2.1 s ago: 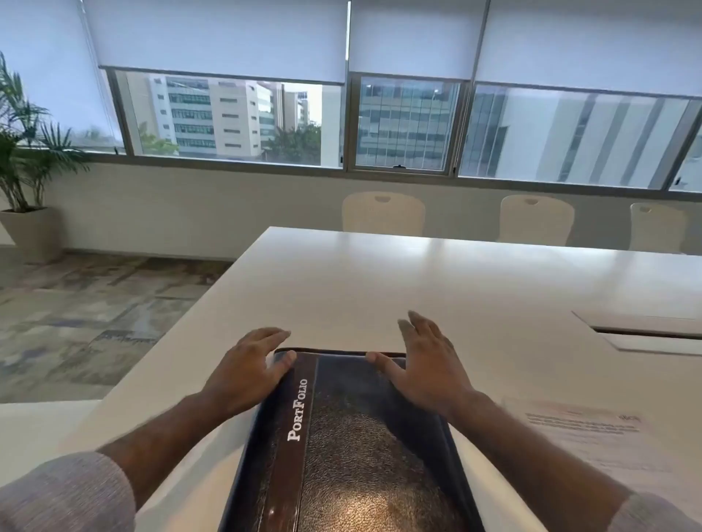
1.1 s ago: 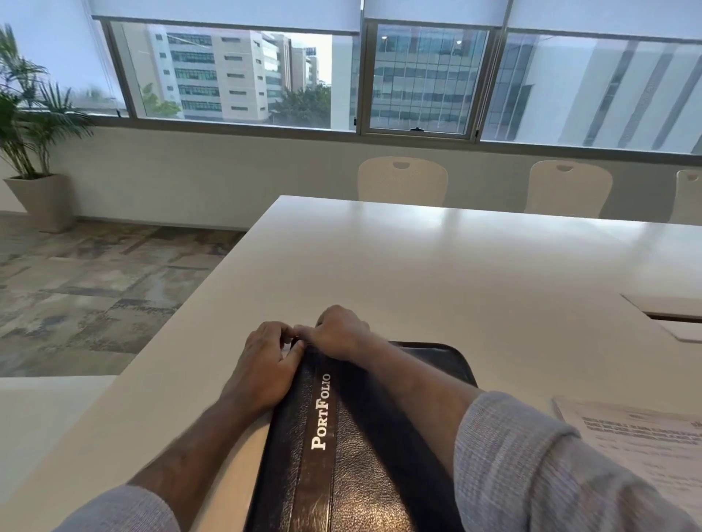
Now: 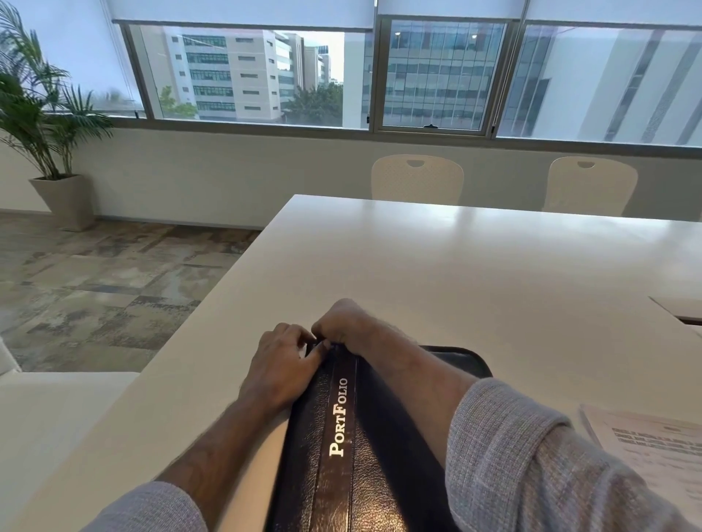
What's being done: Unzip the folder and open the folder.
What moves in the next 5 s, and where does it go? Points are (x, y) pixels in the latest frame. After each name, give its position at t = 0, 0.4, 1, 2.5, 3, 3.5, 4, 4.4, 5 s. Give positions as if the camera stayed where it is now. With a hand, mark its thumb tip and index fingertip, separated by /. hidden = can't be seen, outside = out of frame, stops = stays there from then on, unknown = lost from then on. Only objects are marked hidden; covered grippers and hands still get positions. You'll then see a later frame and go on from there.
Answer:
black zip portfolio folder: (382, 455) (385, 453) (401, 462) (408, 475) (415, 486) (421, 500) (422, 516) (424, 527) outside
left hand: (326, 338)/(314, 337) (326, 339)/(313, 337) (325, 340)/(311, 339) (450, 384)/(425, 339) (448, 383)/(424, 339) (449, 384)/(423, 340) (448, 384)/(422, 340) (449, 385)/(421, 340) (447, 474)/(413, 422)
right hand: (317, 334)/(321, 331) (367, 336)/(374, 335) (441, 344)/(455, 347) (499, 376)/(495, 384) (515, 414)/(508, 417) (541, 477)/(523, 474) outside outside outside

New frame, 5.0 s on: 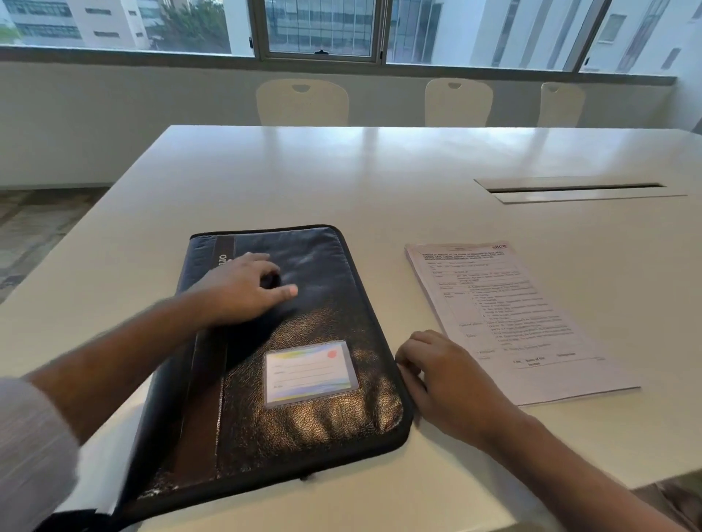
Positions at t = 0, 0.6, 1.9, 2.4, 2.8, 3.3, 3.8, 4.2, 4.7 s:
black zip portfolio folder: (274, 335) (268, 302) (267, 299) (267, 302) (266, 303) (272, 299) (269, 303) (272, 314) (286, 307)
left hand: (299, 288)/(282, 271) (300, 323)/(277, 279) (300, 320)/(276, 279) (301, 322)/(276, 281) (300, 321)/(274, 281) (298, 324)/(276, 282) (299, 330)/(281, 285) (301, 343)/(289, 292) (301, 346)/(297, 300)
right hand: (396, 362)/(397, 369) (385, 330)/(391, 340) (295, 418)/(304, 433) (219, 442)/(226, 449) (130, 506)/(140, 499) (165, 468)/(188, 465) (363, 343)/(382, 332) (366, 346)/(386, 351) (379, 323)/(386, 337)

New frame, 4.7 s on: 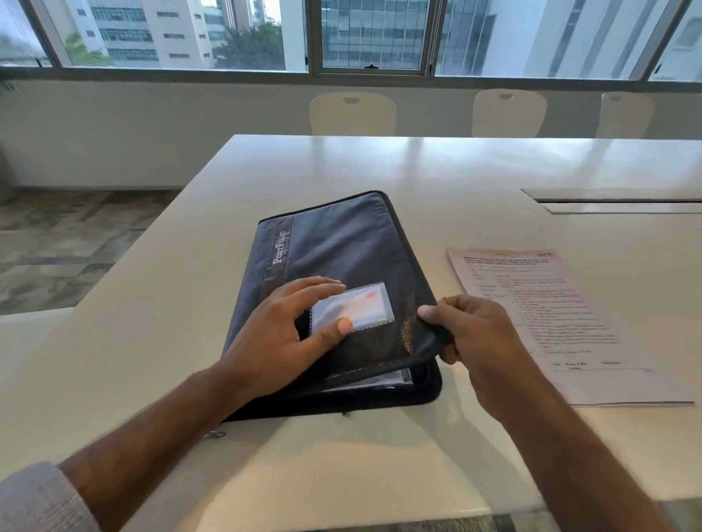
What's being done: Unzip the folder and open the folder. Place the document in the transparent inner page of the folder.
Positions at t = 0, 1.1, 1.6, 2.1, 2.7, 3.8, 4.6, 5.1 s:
black zip portfolio folder: (335, 291) (234, 306) (230, 315) (232, 315) (226, 312) stops
printed paper document: (545, 316) (545, 316) (545, 316) (545, 316) (545, 316) (566, 319) (611, 321) (619, 317)
left hand: (351, 319)/(346, 283) (85, 287)/(117, 299) (83, 357)/(80, 347) (109, 379)/(86, 327) (229, 343)/(230, 301) (493, 305)/(473, 312) (550, 302)/(525, 295) (545, 293)/(521, 280)
right hand: (420, 309)/(426, 321) (334, 357)/(345, 308) (328, 360)/(340, 312) (328, 359)/(340, 311) (347, 350)/(350, 303) (560, 323)/(569, 310) stops

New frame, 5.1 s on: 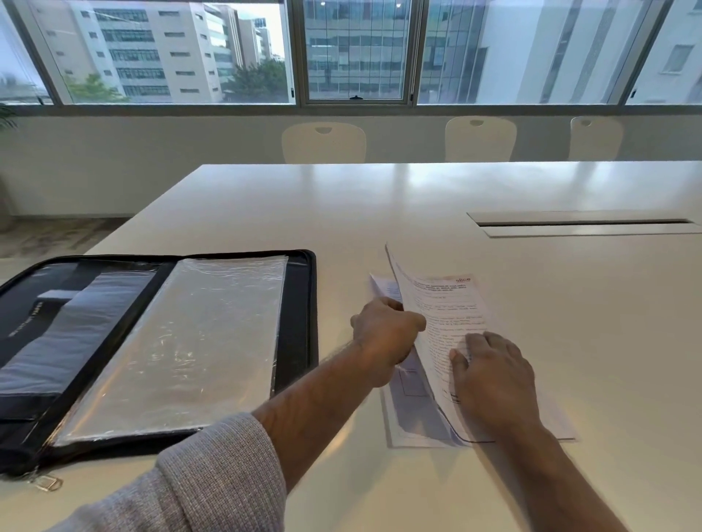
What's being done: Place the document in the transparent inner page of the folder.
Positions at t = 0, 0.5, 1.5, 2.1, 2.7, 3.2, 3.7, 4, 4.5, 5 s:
printed paper document: (455, 351) (462, 348) (412, 298) (268, 254) (86, 186) (121, 189) (208, 190) (239, 185) (255, 183) (254, 151)
transparent plastic sleeve page: (195, 340) (195, 340) (195, 340) (195, 340) (195, 340) (195, 340) (195, 340) (198, 325) (205, 323) (195, 306)
left hand: (429, 323)/(415, 309) (414, 321)/(406, 294) (363, 292)/(367, 283) (271, 257)/(279, 249) (165, 222)/(174, 204) (179, 211)/(193, 210) (176, 243)/(182, 244) (210, 262)/(210, 256) (215, 271)/(212, 262) (220, 251)/(223, 248)
right hand: (458, 349)/(469, 339) (457, 352)/(467, 343) (443, 301)/(472, 293) (350, 274)/(348, 259) (250, 230)/(254, 208) (255, 221)/(255, 206) (282, 220)/(286, 207) (296, 221)/(306, 207) (305, 219)/(316, 212) (297, 188)/(306, 184)

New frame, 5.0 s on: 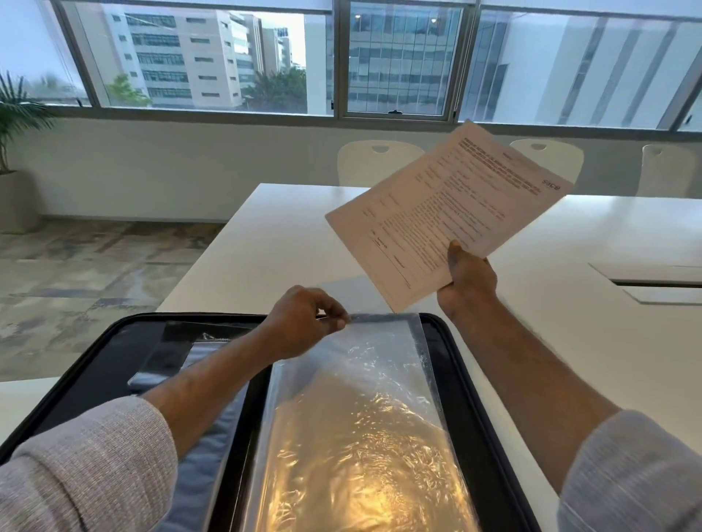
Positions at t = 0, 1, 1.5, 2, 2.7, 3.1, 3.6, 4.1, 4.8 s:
printed paper document: (444, 214) (369, 248) (383, 260) (376, 278) (389, 269) (389, 283) (389, 279) (392, 261) (387, 252)
left hand: (345, 322)/(350, 319) (342, 309)/(345, 310) (340, 324)/(334, 330) (298, 321)/(312, 329) (375, 311)/(376, 316) (411, 344)/(416, 338) (424, 324)/(422, 323) (309, 330)/(318, 331) (308, 329)/(312, 327)
right hand: (444, 246)/(450, 239) (396, 268)/(392, 253) (408, 281)/(402, 263) (406, 284)/(399, 265) (413, 296)/(404, 277) (416, 296)/(407, 276) (418, 300)/(409, 280) (424, 277)/(415, 259) (422, 265)/(416, 247)

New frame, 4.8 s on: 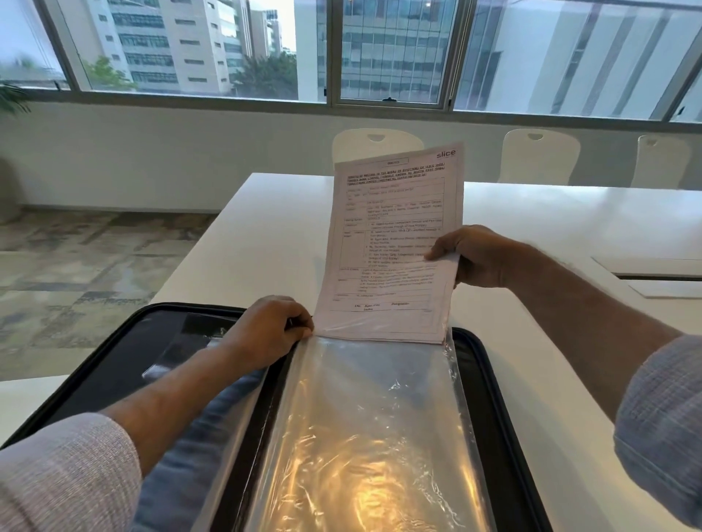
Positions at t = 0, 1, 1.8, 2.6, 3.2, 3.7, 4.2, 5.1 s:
printed paper document: (391, 247) (402, 240) (397, 248) (380, 259) (391, 262) (394, 271) (391, 315) (393, 368)
transparent plastic sleeve page: (373, 428) (376, 424) (380, 423) (377, 419) (375, 421) (375, 416) (386, 428) (399, 441)
left hand: (308, 328)/(312, 327) (328, 320)/(329, 328) (335, 327)/(346, 330) (314, 327)/(319, 328) (432, 318)/(431, 315) (440, 303)/(444, 300) (452, 300)/(453, 307) (457, 304)/(457, 308)
right hand: (428, 260)/(421, 241) (437, 243)/(431, 225) (432, 241)/(425, 226) (420, 256)/(409, 239) (422, 261)/(416, 241) (432, 287)/(423, 273) (428, 293)/(413, 286) (441, 309)/(432, 309)

